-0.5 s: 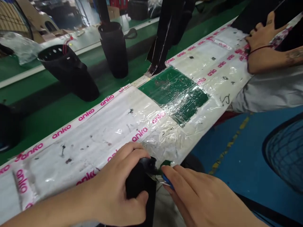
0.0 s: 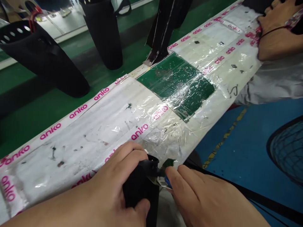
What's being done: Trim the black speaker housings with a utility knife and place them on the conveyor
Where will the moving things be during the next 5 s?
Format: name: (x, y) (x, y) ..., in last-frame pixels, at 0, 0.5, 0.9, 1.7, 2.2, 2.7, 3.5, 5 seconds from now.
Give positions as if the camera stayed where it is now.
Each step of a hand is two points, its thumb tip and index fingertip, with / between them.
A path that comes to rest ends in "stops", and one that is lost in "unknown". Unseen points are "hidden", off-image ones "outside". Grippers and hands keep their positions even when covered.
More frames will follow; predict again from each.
black cylindrical speaker housing: (141, 190) (144, 191) (142, 207) (143, 204) (150, 213) (145, 210) (157, 213) (131, 201)
blue utility knife: (166, 180) (167, 180) (164, 174) (185, 196) (185, 200) (181, 194) (191, 192) (159, 187)
left hand: (138, 196)/(156, 161) (139, 195)/(157, 162) (148, 195)/(157, 173) (159, 215)/(142, 157) outside/(150, 176) outside/(142, 171) outside/(147, 182) (137, 207)/(130, 184)
right hand: (189, 190)/(165, 177) (187, 188)/(165, 176) (176, 182)/(165, 178) (158, 219)/(164, 183) outside/(172, 189) (163, 210)/(164, 176) (173, 190)/(172, 175) (183, 204)/(159, 187)

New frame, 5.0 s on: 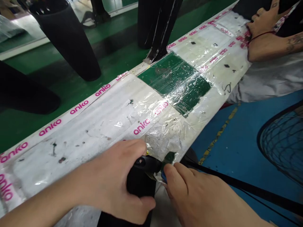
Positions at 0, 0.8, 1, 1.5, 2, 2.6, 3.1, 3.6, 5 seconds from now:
black cylindrical speaker housing: (139, 189) (141, 194) (141, 193) (148, 192) (143, 210) (143, 196) (144, 191) (154, 197) (146, 186)
blue utility knife: (163, 177) (164, 177) (164, 176) (166, 173) (167, 174) (169, 177) (167, 172) (192, 180) (167, 169)
left hand: (145, 195)/(137, 172) (150, 194)/(137, 171) (151, 192)/(137, 171) (156, 190)/(143, 175) (162, 192)/(139, 173) (154, 209)/(147, 175) (157, 207)/(149, 176) (168, 205)/(143, 190) (168, 211)/(151, 168)
right hand: (187, 191)/(164, 176) (183, 182)/(163, 176) (185, 185)/(162, 171) (185, 193)/(167, 181) unknown

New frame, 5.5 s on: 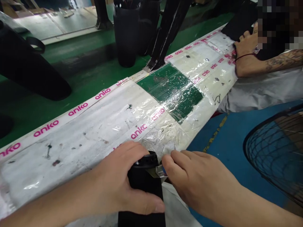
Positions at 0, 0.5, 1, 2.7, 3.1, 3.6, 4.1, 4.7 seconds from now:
black cylindrical speaker housing: (144, 188) (143, 187) (143, 187) (143, 199) (150, 190) (151, 187) (152, 184) (151, 183)
blue utility knife: (163, 172) (164, 173) (163, 174) hidden (173, 171) (175, 172) stops
left hand: (166, 209)/(145, 173) (164, 211)/(146, 171) (166, 210)/(146, 171) (149, 210)/(149, 160) (165, 211)/(153, 161) (160, 206)/(153, 165) (165, 207)/(151, 165) (163, 204)/(150, 167)
right hand: (181, 172)/(164, 168) (172, 166)/(162, 162) (180, 169)/(165, 170) unknown

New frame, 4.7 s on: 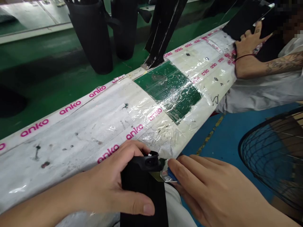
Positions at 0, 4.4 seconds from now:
black cylindrical speaker housing: (144, 189) (1, 91)
blue utility knife: (170, 175) (175, 185)
left hand: (155, 212)/(144, 171) (116, 218)/(125, 155)
right hand: (180, 172)/(168, 172) (165, 204)/(153, 162)

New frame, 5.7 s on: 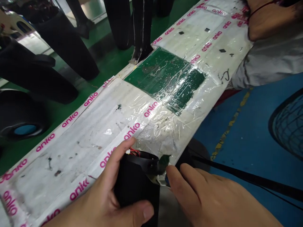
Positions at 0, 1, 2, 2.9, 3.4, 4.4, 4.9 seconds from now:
black cylindrical speaker housing: (136, 188) (111, 209) (129, 205) (137, 210) (133, 215) (135, 209) (135, 209)
blue utility knife: hidden (171, 188) (163, 194) (161, 186) (160, 200) (159, 197) (157, 194)
left hand: (143, 207)/(123, 138) (102, 198)/(114, 159) (146, 213)/(144, 177) (147, 200)/(148, 180) (144, 202)/(144, 184) (142, 204)/(144, 189) (143, 202)/(147, 185)

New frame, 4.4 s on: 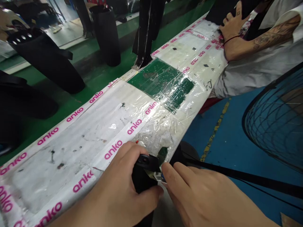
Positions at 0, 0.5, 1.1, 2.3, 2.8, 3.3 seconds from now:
left hand: (148, 184)/(150, 169) (149, 182)/(153, 166) (151, 182)/(151, 167) (151, 185)/(151, 168) (153, 183)/(150, 170) (154, 182)/(151, 170)
right hand: (184, 188)/(160, 172) (185, 189)/(160, 168) (183, 184)/(160, 170) (186, 187)/(162, 171) (176, 186)/(160, 169) (182, 191)/(161, 174)

